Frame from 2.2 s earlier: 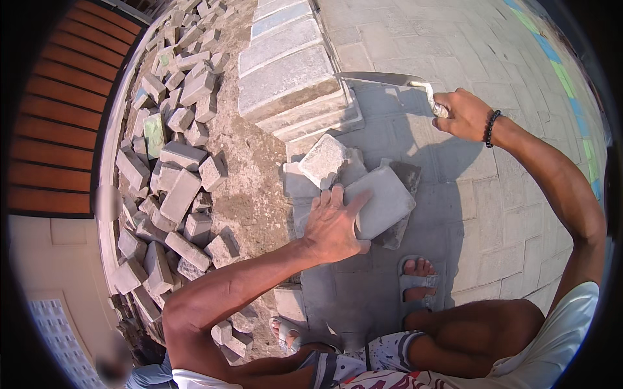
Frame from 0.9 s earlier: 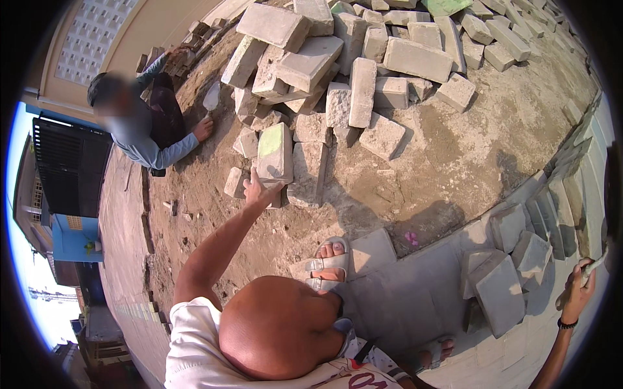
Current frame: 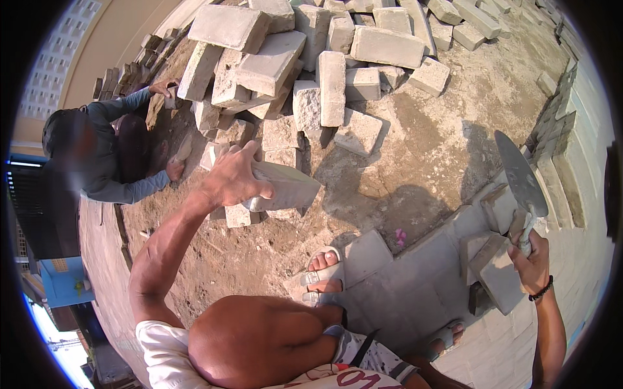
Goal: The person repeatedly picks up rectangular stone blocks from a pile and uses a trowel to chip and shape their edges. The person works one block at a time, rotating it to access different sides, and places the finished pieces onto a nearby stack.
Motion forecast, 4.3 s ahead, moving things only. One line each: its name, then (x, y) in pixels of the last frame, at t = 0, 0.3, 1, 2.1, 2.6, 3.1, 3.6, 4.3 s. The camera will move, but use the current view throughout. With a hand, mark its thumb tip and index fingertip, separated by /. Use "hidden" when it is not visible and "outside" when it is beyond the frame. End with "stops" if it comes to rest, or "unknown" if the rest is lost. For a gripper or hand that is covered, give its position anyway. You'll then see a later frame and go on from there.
metal trowel: (526, 199) (499, 209) (370, 160) (383, 193) (401, 202) (326, 198) (316, 182) (285, 218)
paving block with green paint patch: (282, 188) (345, 161) (362, 137) (349, 161) (353, 162) (275, 192) (271, 204) (269, 205)
left hand: (268, 195)/(254, 160) (335, 177)/(333, 130) (358, 167)/(319, 103) (335, 173)/(304, 158) (346, 177)/(321, 149) (275, 212)/(246, 181) (272, 226)/(237, 203) (269, 226)/(233, 206)
right hand: (512, 250)/(517, 248) (490, 262)/(496, 257) (381, 212)/(389, 202) (376, 238)/(386, 231) (389, 247)/(396, 240) (332, 257)/(341, 247) (329, 224)/(337, 217) (316, 264)/(325, 253)

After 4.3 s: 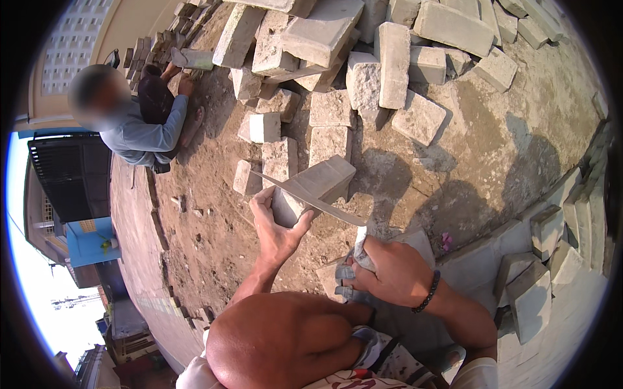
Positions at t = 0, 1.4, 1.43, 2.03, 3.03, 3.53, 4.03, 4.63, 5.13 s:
metal trowel: (331, 210) (316, 199) (317, 198) (319, 203) (352, 188) (372, 191) (359, 192) (344, 195) (372, 182)
paving block with green paint patch: (313, 190) (313, 184) (314, 183) (315, 185) (314, 191) (307, 194) (302, 215) (308, 213) (298, 215)
left hand: (311, 215)/(272, 188) (317, 208)/(277, 194) (316, 207)/(276, 194) (316, 208)/(276, 194) (314, 221)/(274, 198) (289, 227)/(275, 185) (285, 247)/(271, 212) (315, 227)/(291, 205) (304, 217)/(286, 196)
right hand: (359, 268)/(370, 255) (347, 252)/(353, 238) (349, 249)/(354, 235) (349, 253)/(353, 240) (369, 234)/(375, 225) (378, 236)/(387, 230) (362, 244)/(370, 237) (348, 238)/(356, 237) (375, 228)/(384, 226)

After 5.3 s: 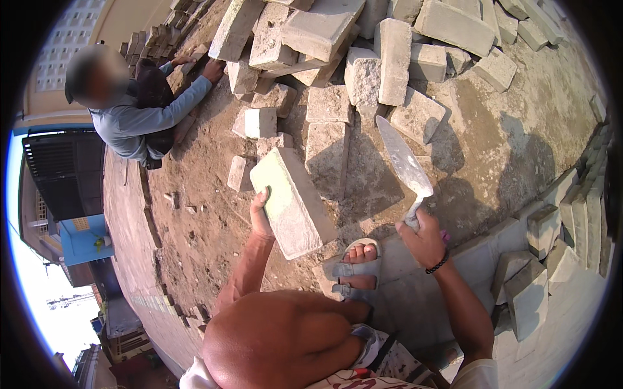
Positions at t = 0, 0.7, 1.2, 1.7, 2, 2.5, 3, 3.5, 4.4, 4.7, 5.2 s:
metal trowel: (411, 173) (405, 137) (409, 204) (403, 155) (436, 165) (435, 178) (511, 348) (547, 335) (561, 321) (572, 295) (572, 294)
paving block with green paint patch: (293, 202) (326, 194) (324, 186) (327, 190) (301, 201) (327, 191) (483, 184) hidden hidden hidden hidden
left hand: (269, 191)/(282, 180) (296, 174)/(324, 169) (309, 176)/(324, 170) (306, 180)/(330, 175) (316, 182)/(343, 185) (296, 175)/(317, 157) (495, 157)/(480, 127) unknown
right hand: (398, 228)/(404, 224) (398, 191)/(406, 187) (401, 248)/(408, 237) (416, 206)/(422, 193) (425, 221)/(429, 216) (427, 235)/(435, 228) (493, 388)/(502, 380) (515, 360)/(514, 356) (542, 325)/(541, 325) (561, 291)/(558, 291) (560, 294)/(558, 295)

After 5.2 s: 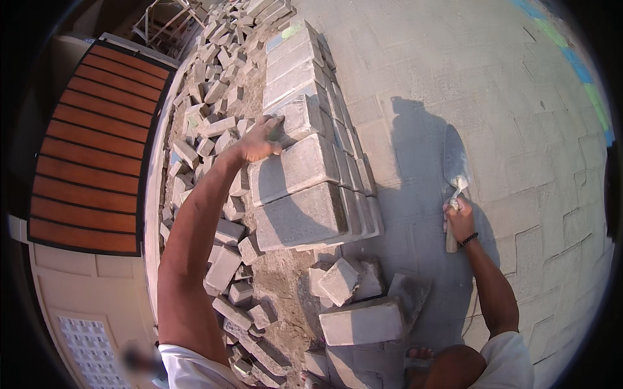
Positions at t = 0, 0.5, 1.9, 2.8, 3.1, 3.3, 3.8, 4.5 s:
metal trowel: (456, 170) (460, 166) (461, 177) (463, 151) (491, 157) (505, 179) (515, 242) (280, 344)
paving block with green paint patch: (290, 123) (276, 128) (276, 128) (276, 128) (276, 128) (276, 128) (276, 128) hidden
smooth gray paving block: (362, 323) (362, 323) (290, 93) (281, 76) (281, 76) hidden hidden hidden
dirt-crusted paving block: (260, 358) (260, 358) (260, 358) (260, 358) (260, 358) (260, 358) (262, 361) (259, 377)
left hand: (275, 147)/(277, 111) (370, 349)/(387, 315) (299, 91)/(285, 83) (263, 387)/(253, 376) outside/(281, 385) (301, 373)/(282, 371) (288, 365)/(263, 368) (281, 377)/(260, 374)
right hand: (445, 203)/(446, 206) (448, 197)/(450, 201) (449, 210)/(450, 211) (458, 175)/(460, 181) (486, 185)/(486, 187) (505, 210)/(508, 211) (512, 279)/(515, 277) (301, 366)/(301, 354)

